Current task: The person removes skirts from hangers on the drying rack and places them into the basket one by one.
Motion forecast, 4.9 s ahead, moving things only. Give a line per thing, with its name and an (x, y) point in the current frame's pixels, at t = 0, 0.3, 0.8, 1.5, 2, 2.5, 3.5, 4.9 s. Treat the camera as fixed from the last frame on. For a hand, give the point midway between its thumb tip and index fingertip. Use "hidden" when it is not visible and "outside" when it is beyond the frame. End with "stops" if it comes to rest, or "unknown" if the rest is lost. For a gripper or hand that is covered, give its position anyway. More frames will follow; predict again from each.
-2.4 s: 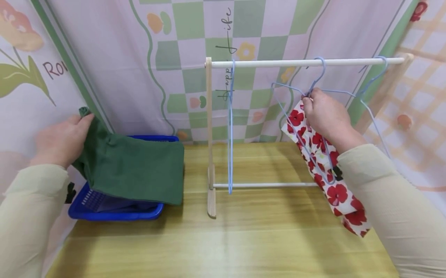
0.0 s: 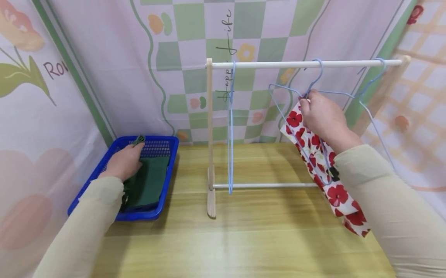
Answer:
dark green skirt: (145, 181) (149, 183) (148, 187) (148, 189) (147, 190) (148, 191) (139, 185) (139, 185)
left hand: (152, 152) (158, 158) (163, 164) (166, 169) (167, 169) (170, 169) (182, 153) (224, 133)

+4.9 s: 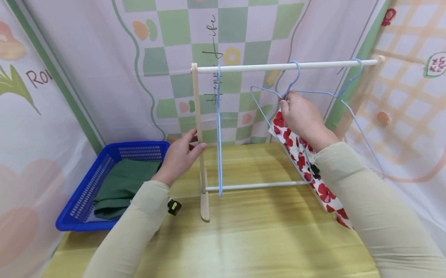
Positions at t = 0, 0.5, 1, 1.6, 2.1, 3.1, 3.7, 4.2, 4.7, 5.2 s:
light blue wire hanger: (283, 130) (280, 129) (276, 130) (268, 131) (261, 131) (247, 133) (240, 133) (233, 134) (229, 134) (225, 135)
right hand: (290, 102) (287, 102) (283, 102) (274, 106) (267, 108) (255, 110) (246, 110) (240, 114) (233, 114) (229, 115)

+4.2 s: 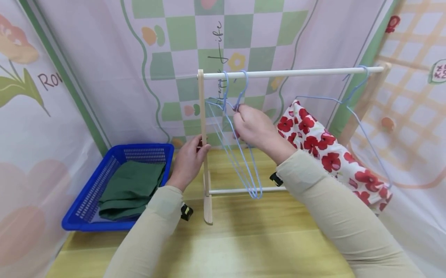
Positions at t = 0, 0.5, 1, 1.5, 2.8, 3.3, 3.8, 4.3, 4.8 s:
light blue wire hanger: (238, 137) (234, 137) (231, 138) (229, 138) (236, 135) stops
red floral white skirt: (332, 154) (332, 154) (332, 154) (332, 154) (332, 154) (332, 154) (332, 154) (332, 154) (313, 163)
right hand: (245, 117) (239, 117) (235, 118) (233, 119) (250, 112) (270, 113) (300, 110) (323, 108) (340, 105)

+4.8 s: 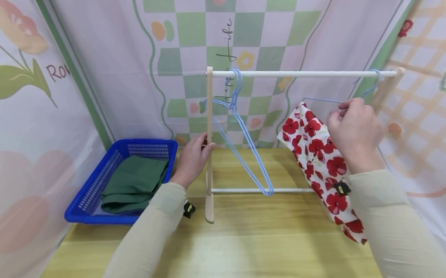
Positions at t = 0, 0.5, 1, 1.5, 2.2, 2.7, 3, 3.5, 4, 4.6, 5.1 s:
light blue wire hanger: (351, 124) (351, 123) (348, 122) (348, 123) (349, 122) (347, 121) (344, 121) (338, 121) (330, 121) (325, 121) (322, 123)
red floral white skirt: (323, 165) (324, 163) (323, 160) (322, 159) (324, 159) (323, 159) (321, 159) (315, 156) (305, 150) (303, 152) (302, 157)
right hand: (350, 109) (368, 106) (371, 109) (371, 109) (367, 108) (362, 108) (358, 108) (351, 108) (343, 106) (336, 107) (334, 110)

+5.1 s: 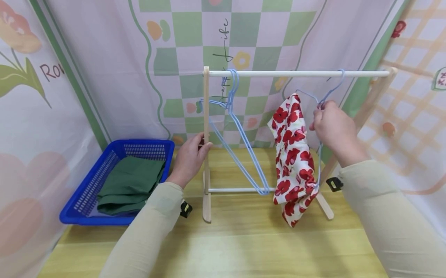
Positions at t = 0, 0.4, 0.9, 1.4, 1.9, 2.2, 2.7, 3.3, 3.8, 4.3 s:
light blue wire hanger: (314, 124) (312, 124) (307, 125) (299, 125) (291, 125) (287, 124) (281, 125) (275, 125) (271, 125) (267, 126)
red floral white skirt: (293, 158) (291, 159) (287, 160) (281, 160) (276, 161) (274, 161) (268, 161) (265, 162) (263, 163) (261, 164)
right hand: (326, 110) (323, 108) (317, 108) (309, 107) (301, 109) (298, 110) (291, 109) (282, 110) (278, 112) (275, 113)

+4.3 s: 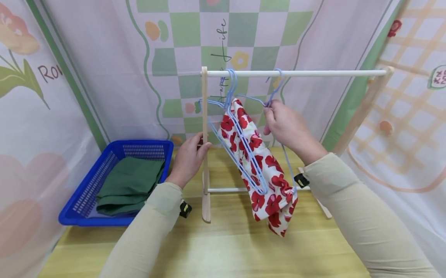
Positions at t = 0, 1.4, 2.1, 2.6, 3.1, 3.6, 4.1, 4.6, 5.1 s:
red floral white skirt: (259, 163) (256, 164) (255, 163) (255, 163) (255, 163) (252, 163) stops
left hand: (219, 139) (218, 139) (228, 157) (244, 168) (248, 171) (244, 169) (241, 162) (238, 162) (232, 161)

